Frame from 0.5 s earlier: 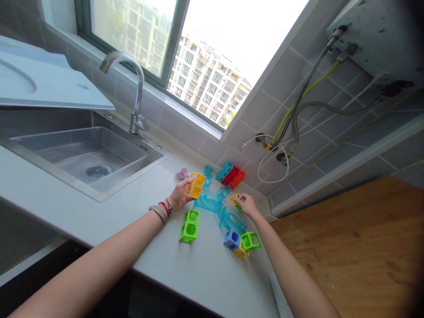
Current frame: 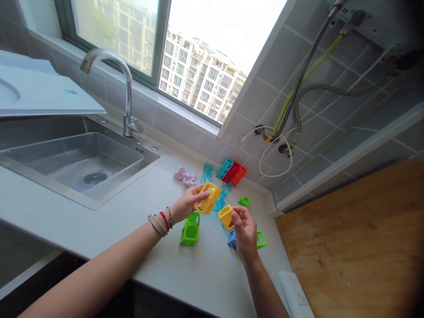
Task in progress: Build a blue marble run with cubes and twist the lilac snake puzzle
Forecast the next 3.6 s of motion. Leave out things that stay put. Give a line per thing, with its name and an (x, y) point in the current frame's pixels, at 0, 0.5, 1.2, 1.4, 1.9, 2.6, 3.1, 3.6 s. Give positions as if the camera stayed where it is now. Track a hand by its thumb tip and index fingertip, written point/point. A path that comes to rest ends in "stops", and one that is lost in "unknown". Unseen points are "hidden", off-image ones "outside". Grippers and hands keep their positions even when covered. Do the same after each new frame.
yellow double-cube block: (208, 198) (220, 218) (222, 222) (225, 220) (227, 219) stops
yellow cube: (227, 216) (235, 223) stops
left hand: (211, 195)/(214, 190) (226, 218)/(220, 202) (229, 224)/(223, 205) (229, 223)/(224, 200) (227, 220)/(227, 205) (227, 217)/(222, 206) (226, 215)/(223, 209) (226, 217)/(223, 205)

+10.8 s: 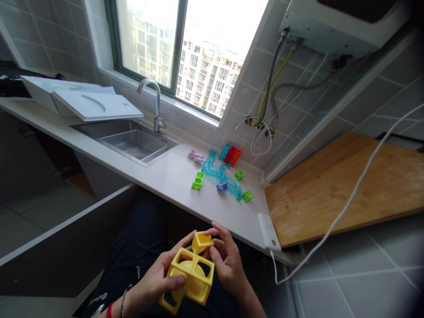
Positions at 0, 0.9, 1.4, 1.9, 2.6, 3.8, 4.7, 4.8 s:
yellow double-cube block: (177, 280) (174, 278) (169, 265) (165, 255) (166, 253) (180, 239) (173, 235) (174, 236)
yellow cube: (201, 278) (197, 282) (190, 265) (186, 252) (186, 238) (196, 227) (187, 219) (189, 222)
yellow cube: (202, 242) (198, 252) (208, 250) (217, 249) (214, 258) (200, 249) (205, 245) (203, 245)
left hand: (183, 278)/(200, 244) (175, 287)/(193, 270) unknown
right hand: (212, 248)/(213, 226) (209, 255)/(207, 237) unknown

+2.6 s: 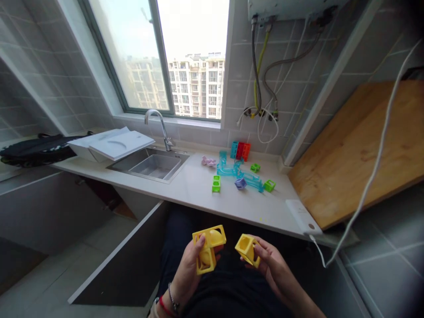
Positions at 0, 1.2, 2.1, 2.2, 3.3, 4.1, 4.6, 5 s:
yellow double-cube block: (203, 252) (212, 238) (205, 236) (207, 237) (214, 241) (211, 241) (213, 240) (216, 244)
yellow cube: (217, 236) (223, 225) (214, 220) (216, 221) (224, 226) (221, 226) (223, 226) (229, 232)
yellow cube: (248, 250) (233, 244) (237, 240) (235, 240) (231, 243) (228, 242) (230, 243) (233, 251)
left hand: (205, 236)/(213, 235) (211, 223)/(219, 224) (203, 222)/(211, 220) (205, 223)/(211, 222) (214, 227)/(217, 228) (209, 227)/(215, 227) (211, 226)/(217, 226) (218, 236)/(222, 230)
right hand: (254, 244)/(244, 238) (231, 240)/(229, 226) (236, 239)/(234, 234) (233, 239)/(233, 235) (227, 237)/(227, 235) (224, 237)/(225, 235) (226, 237)/(227, 234) (234, 238)/(232, 232)

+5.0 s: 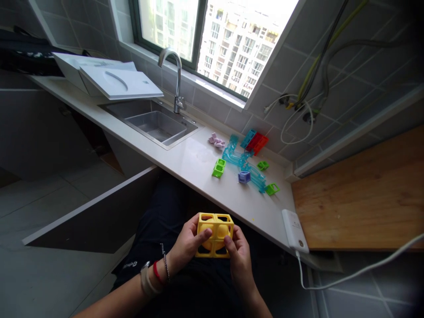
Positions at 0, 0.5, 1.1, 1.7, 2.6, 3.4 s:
yellow double-cube block: (206, 235) (208, 239) (215, 235) (227, 228) (199, 159) (207, 146)
yellow cube: (223, 227) (226, 230) (234, 228) (249, 230) (212, 160) (216, 143)
yellow cube: (222, 248) (224, 251) (231, 249) (241, 247) (209, 170) (214, 152)
left hand: (212, 230)/(215, 221) (213, 228)/(217, 222) (218, 238)/(217, 223) (217, 237)/(214, 211) (192, 157)/(184, 152) (202, 153)/(190, 145)
right hand: (227, 235)/(224, 226) (228, 239)/(225, 229) (231, 236)/(228, 228) (226, 251)/(234, 224) (265, 206)/(260, 205) (272, 206)/(265, 206)

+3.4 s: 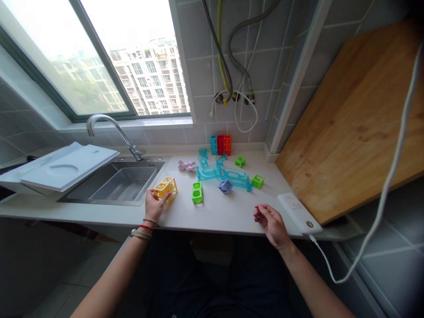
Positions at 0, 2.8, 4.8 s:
green cube: (240, 162) hidden (266, 168)
right hand: (261, 207)/(257, 208) (207, 187)/(213, 193) (256, 183)/(261, 168)

